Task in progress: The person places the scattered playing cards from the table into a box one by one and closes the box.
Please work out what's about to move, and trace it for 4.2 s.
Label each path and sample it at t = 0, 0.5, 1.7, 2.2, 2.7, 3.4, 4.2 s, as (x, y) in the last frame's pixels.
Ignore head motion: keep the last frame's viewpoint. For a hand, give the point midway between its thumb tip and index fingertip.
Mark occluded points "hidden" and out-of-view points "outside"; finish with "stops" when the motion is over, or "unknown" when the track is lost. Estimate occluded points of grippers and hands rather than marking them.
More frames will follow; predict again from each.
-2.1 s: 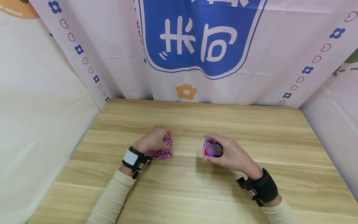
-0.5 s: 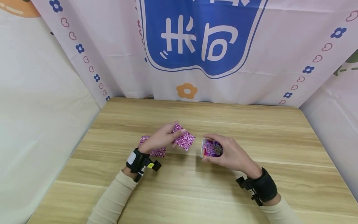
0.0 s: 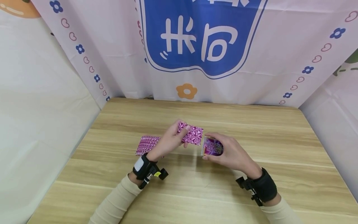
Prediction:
pink patterned playing card: (191, 134) (194, 135) (198, 139) (200, 141) (200, 143) hidden hidden
left hand: (185, 128) (188, 129) (192, 133) (194, 138) (193, 140) (197, 146) (197, 148)

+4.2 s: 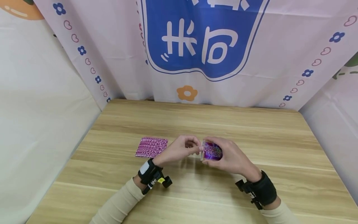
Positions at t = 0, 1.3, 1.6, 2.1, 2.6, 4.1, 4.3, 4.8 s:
purple playing card box: (213, 151) (213, 150) (213, 150) (213, 150) (213, 149) (218, 144) stops
pink patterned playing card: (159, 147) (161, 147) (160, 145) (163, 147) (182, 134) (198, 140) (198, 139) (197, 142)
left hand: (197, 149) (162, 148) (160, 147) (163, 138) (178, 130) (191, 136) (191, 135) (191, 138)
right hand: (199, 150) (200, 150) (200, 150) (200, 150) (200, 149) (204, 142) (205, 142) (203, 145)

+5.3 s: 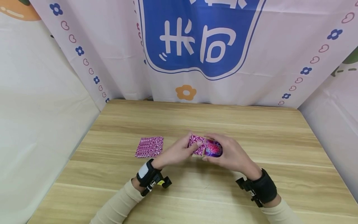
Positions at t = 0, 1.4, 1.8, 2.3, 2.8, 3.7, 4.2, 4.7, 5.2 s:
pink patterned playing card: (155, 147) (155, 147) (155, 147) (155, 147) (157, 150) (158, 143) (165, 144) (189, 136) (193, 134)
left hand: (196, 142) (195, 147) (195, 148) (195, 148) (163, 142) (158, 141) (164, 139) (184, 131) (186, 130)

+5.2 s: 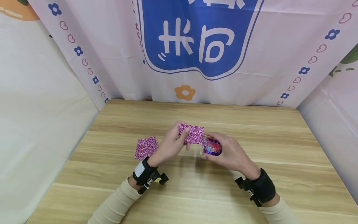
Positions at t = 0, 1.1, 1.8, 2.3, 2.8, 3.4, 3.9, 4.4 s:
pink patterned playing card: (192, 134) (196, 140) (198, 140) (201, 142) (201, 146) hidden hidden hidden
left hand: (185, 130) (191, 136) (187, 136) (193, 141) (195, 146) (196, 147) (174, 138) (150, 141)

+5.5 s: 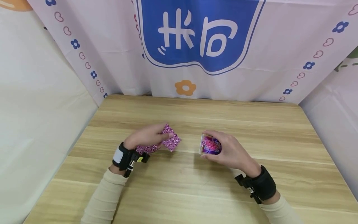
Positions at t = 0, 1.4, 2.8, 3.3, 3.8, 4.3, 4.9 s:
pink patterned playing card: (170, 138) (193, 131) (201, 138) (203, 141) hidden hidden hidden
left hand: (166, 136) (187, 127) (188, 140) (194, 143) (195, 145) (193, 145) (147, 140)

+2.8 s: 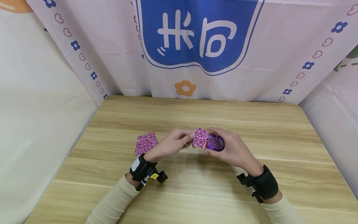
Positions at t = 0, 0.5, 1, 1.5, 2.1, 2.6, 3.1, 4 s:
purple playing card box: (215, 142) (213, 143) (212, 145) stops
pink patterned playing card: (147, 143) (147, 143) (147, 143) (147, 143) (147, 143) (151, 143) (154, 141) (179, 136)
left hand: (188, 140) (194, 144) (195, 145) (193, 146) (147, 140) (147, 140) (154, 140) (173, 130)
right hand: (202, 140) (199, 142) (198, 144) stops

